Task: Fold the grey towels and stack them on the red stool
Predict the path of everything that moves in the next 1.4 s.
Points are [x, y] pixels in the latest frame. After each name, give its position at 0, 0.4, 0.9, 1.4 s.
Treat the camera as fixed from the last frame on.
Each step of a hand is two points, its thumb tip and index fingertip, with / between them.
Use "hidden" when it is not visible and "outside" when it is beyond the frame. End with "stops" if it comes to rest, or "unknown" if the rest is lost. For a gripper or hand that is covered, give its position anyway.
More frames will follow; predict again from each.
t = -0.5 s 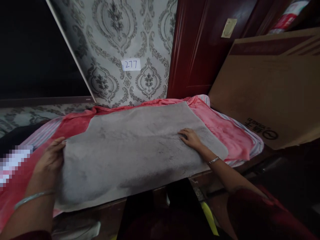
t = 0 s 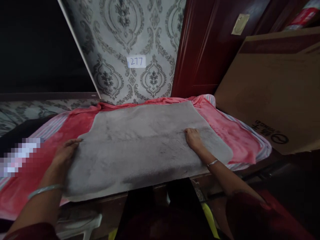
right hand: [186, 133]/[183, 133] [188, 132]/[185, 132] [179, 137]/[178, 133] [180, 135]/[179, 137]

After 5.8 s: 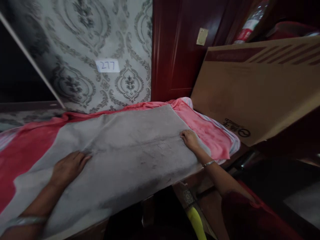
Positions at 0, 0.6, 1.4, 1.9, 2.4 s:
grey towel: [127, 153] [134, 158] [129, 174] [132, 154] [134, 144]
left hand: [90, 156]/[85, 160] [70, 172]/[67, 174] outside unknown
right hand: [181, 137]/[180, 137] [180, 140]/[179, 141] [212, 139]/[210, 139] unknown

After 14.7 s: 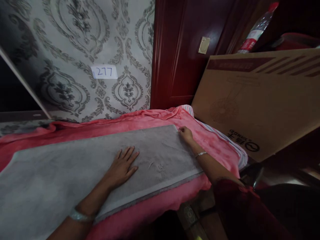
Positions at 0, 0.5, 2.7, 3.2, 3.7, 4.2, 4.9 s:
grey towel: [107, 167] [118, 163] [106, 186] stops
left hand: [136, 167]/[139, 153] [136, 167]/[139, 153] [2, 231]/[1, 213] [58, 192]/[56, 176] [54, 158]/[45, 153] [55, 155]/[41, 155] [115, 212]/[119, 191]
right hand: [179, 132]/[177, 131] [173, 127]/[175, 129] unknown

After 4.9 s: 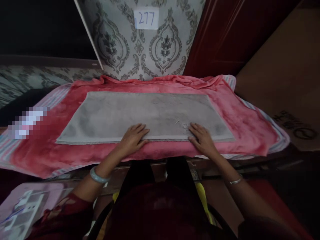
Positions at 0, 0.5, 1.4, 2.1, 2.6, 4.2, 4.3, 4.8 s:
grey towel: [147, 117] [147, 117] [147, 117] [154, 121] [150, 120] [148, 116] stops
left hand: [148, 141]/[149, 131] [158, 135]/[164, 133] [154, 142]/[158, 136] [78, 144]/[85, 133] [62, 146]/[64, 139] [98, 121]/[91, 117] [118, 112]/[115, 105] [147, 108]/[144, 102]
right hand: [189, 136]/[187, 127] [195, 138]/[186, 133] [197, 144]/[190, 135] [201, 140]/[195, 132] [205, 140]/[200, 135] [203, 123]/[205, 117] [181, 113]/[182, 105] [158, 111]/[159, 104]

